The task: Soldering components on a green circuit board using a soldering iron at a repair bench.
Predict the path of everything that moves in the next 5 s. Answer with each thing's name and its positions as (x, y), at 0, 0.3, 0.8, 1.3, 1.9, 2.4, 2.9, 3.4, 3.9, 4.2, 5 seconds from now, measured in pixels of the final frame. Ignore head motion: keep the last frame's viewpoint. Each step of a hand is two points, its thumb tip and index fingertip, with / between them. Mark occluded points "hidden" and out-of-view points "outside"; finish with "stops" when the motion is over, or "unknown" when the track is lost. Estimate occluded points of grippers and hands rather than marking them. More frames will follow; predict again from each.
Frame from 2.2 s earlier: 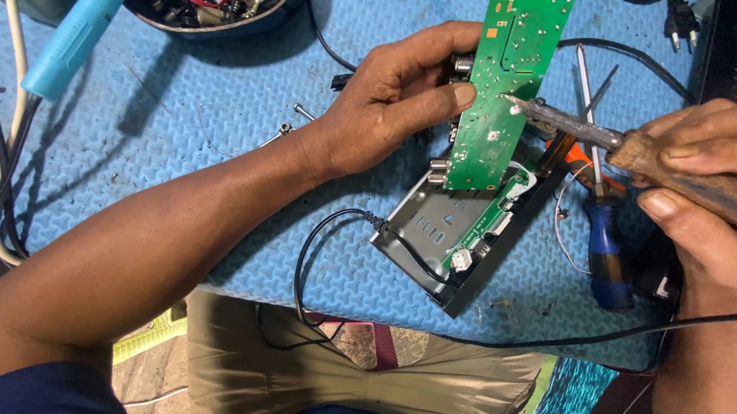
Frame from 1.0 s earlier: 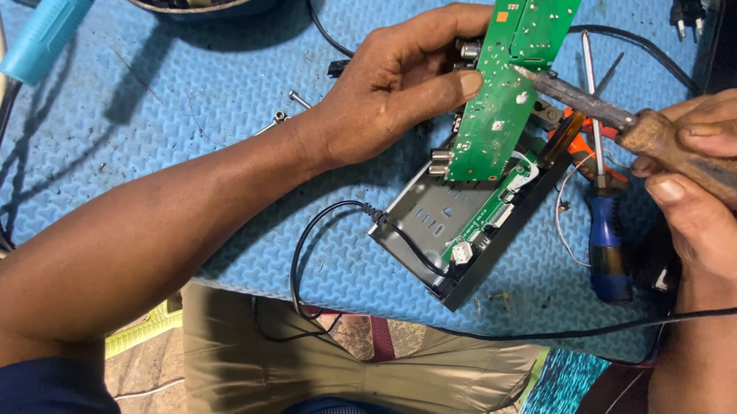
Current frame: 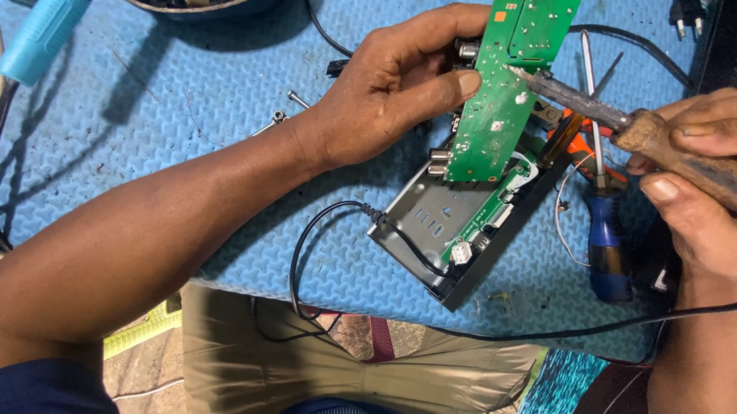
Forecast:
right hand: (657, 184)/(689, 137) (656, 184)/(688, 137) (659, 183)/(691, 135) (660, 187)/(692, 138) (659, 186)/(688, 138) (659, 197)/(686, 152) (655, 204)/(677, 162) (643, 205)/(666, 162) (645, 204)/(670, 162) (654, 199)/(679, 154) (644, 197)/(665, 156)

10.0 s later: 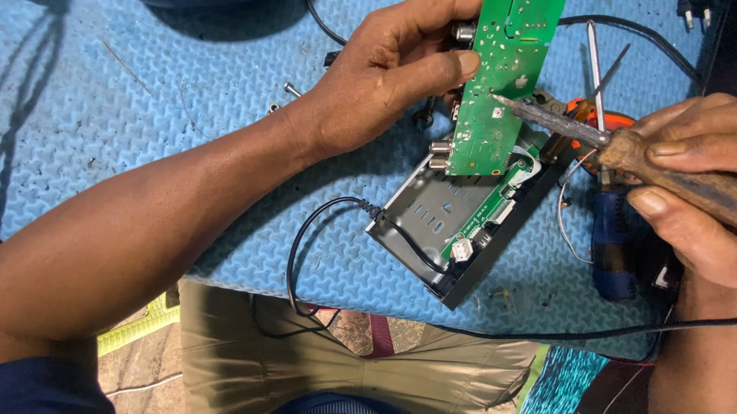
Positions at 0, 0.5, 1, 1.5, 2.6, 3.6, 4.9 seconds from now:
right hand: (644, 200)/(665, 158) (656, 203)/(680, 155) (650, 196)/(672, 153) (648, 195)/(671, 153) (659, 197)/(686, 150) (653, 195)/(675, 152) (652, 193)/(675, 150)

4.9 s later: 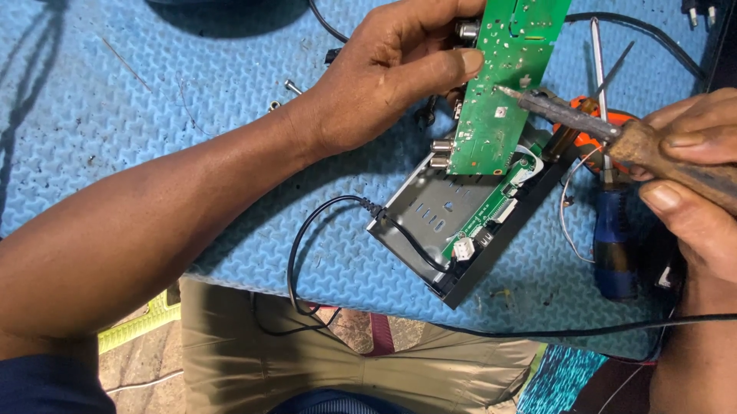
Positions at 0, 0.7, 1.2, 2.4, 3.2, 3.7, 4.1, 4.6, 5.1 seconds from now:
left hand: (477, 62)/(519, 19) (477, 60)/(518, 19) (476, 61)/(518, 18) (476, 61)/(518, 18) (473, 58)/(515, 14) (470, 56)/(511, 12) (466, 54)/(505, 22) (463, 55)/(497, 29) (459, 53)/(496, 31)

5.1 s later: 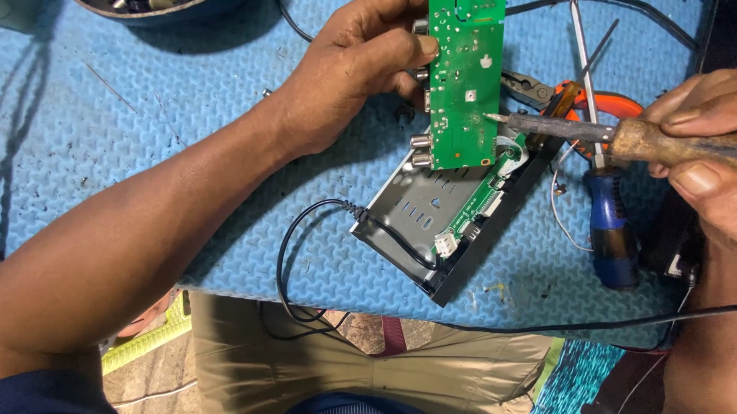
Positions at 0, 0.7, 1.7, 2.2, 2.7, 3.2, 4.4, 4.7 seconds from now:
right hand: (676, 159)/(680, 125) (664, 164)/(670, 128) (677, 169)/(680, 125) (668, 164)/(670, 125) (680, 168)/(677, 128) (673, 171)/(669, 133) (692, 176)/(682, 128) (699, 176)/(673, 132)

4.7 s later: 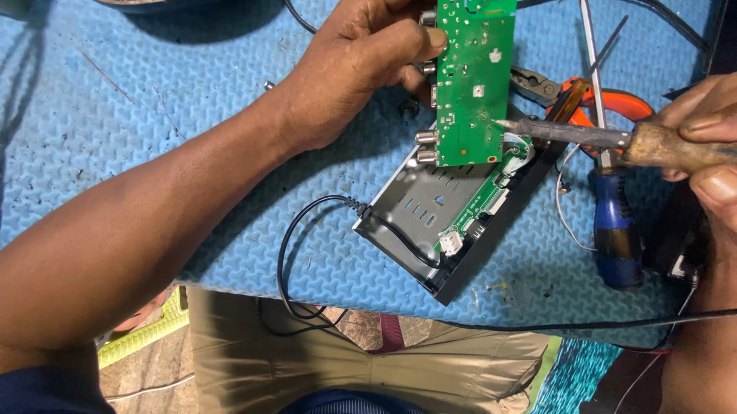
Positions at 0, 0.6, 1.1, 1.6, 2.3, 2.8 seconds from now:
right hand: (706, 175)/(680, 129) (701, 173)/(685, 165) (690, 173)/(686, 180) (689, 164)/(679, 177) (685, 165)/(672, 184) (676, 167)/(679, 191)

